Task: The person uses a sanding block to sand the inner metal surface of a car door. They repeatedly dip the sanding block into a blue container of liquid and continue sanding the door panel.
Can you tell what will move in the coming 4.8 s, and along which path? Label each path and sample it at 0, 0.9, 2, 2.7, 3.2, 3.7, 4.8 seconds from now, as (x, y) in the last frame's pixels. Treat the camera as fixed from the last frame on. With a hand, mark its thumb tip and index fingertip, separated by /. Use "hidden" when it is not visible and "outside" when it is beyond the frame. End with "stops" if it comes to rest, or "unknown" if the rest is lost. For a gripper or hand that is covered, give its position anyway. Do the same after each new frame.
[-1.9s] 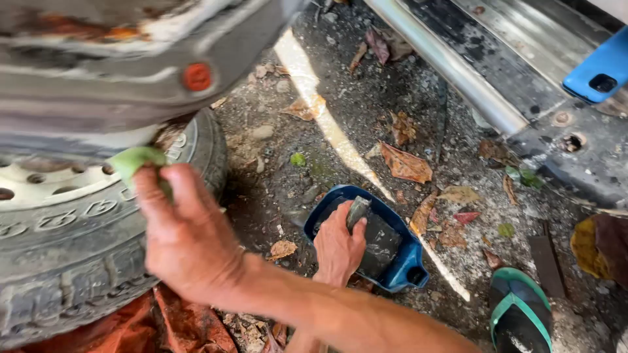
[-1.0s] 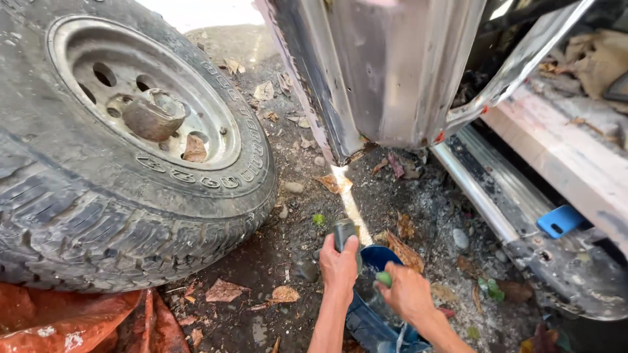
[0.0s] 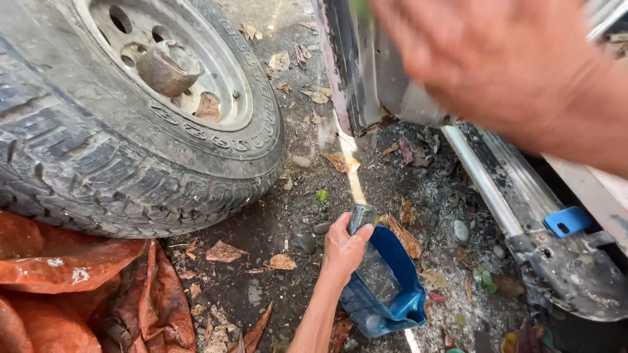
green sponge: hidden (394, 287) (416, 276) (420, 282) stops
dark gray sandpaper sheet: (361, 218) (378, 219) (403, 248) (387, 246) (396, 224) (375, 242) (406, 229)
brown rectangular sanding block: hidden hidden hidden (391, 235) (427, 223) (400, 229) hidden
left hand: (366, 231)/(366, 225) (388, 216)/(383, 216) (418, 265)/(396, 250) (383, 232)/(379, 231) (388, 223)/(389, 222) (357, 250)/(349, 239) (400, 226)/(379, 210)

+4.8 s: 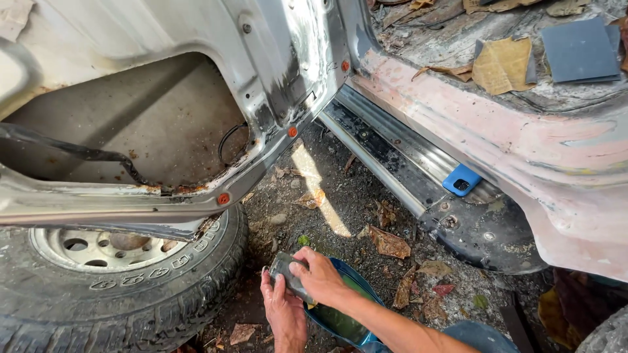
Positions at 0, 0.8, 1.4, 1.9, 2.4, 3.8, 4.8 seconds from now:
dark gray sandpaper sheet: (290, 275) (290, 273) (289, 265) (280, 257) (310, 278) (282, 44) (266, 13)
brown rectangular sanding block: hidden hidden hidden (304, 239) (392, 152) (383, 158) hidden
left hand: (277, 278)/(269, 265) (276, 271)/(283, 261) (277, 265)/(281, 260) (263, 260)/(268, 254) (302, 275)/(304, 271) (255, 102)/(261, 100) (257, 102)/(260, 108)
right hand: (293, 267)/(292, 266) (290, 263)/(290, 265) (294, 253)/(289, 249) (311, 237)/(311, 230) (396, 156)/(398, 147) (276, 96)/(270, 57) (267, 75)/(265, 16)

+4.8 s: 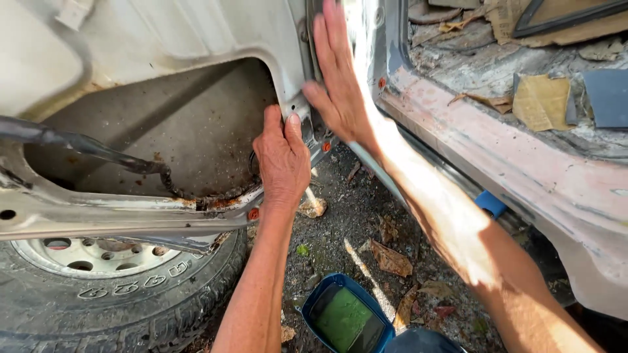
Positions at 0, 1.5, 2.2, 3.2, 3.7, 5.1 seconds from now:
dark gray sandpaper sheet: (316, 29) outside outside (237, 44) hidden hidden
left hand: (291, 119)/(291, 125) (296, 123)/(290, 120) (259, 150)/(251, 132) (290, 178)/(267, 180) (290, 175)/(264, 180) (287, 173)/(263, 177)
right hand: (308, 93)/(314, 33) (271, 82)/outside (206, 85)/outside (234, 149)/(235, 62) unknown

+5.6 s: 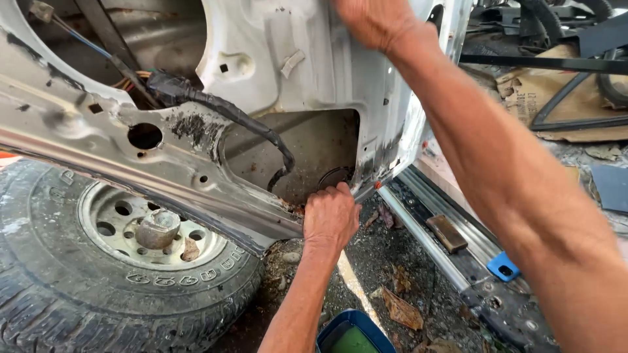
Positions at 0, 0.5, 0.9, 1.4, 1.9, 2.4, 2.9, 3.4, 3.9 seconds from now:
dark gray sandpaper sheet: hidden hidden hidden hidden hidden (312, 75) (319, 99) hidden hidden

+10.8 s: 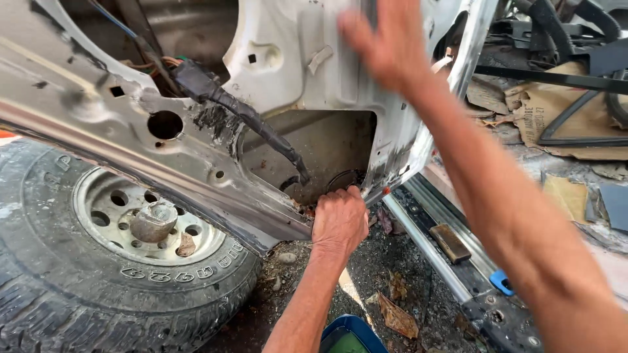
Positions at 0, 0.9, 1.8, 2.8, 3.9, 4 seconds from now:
dark gray sandpaper sheet: hidden hidden (354, 348) (413, 167) (394, 153) (403, 153)

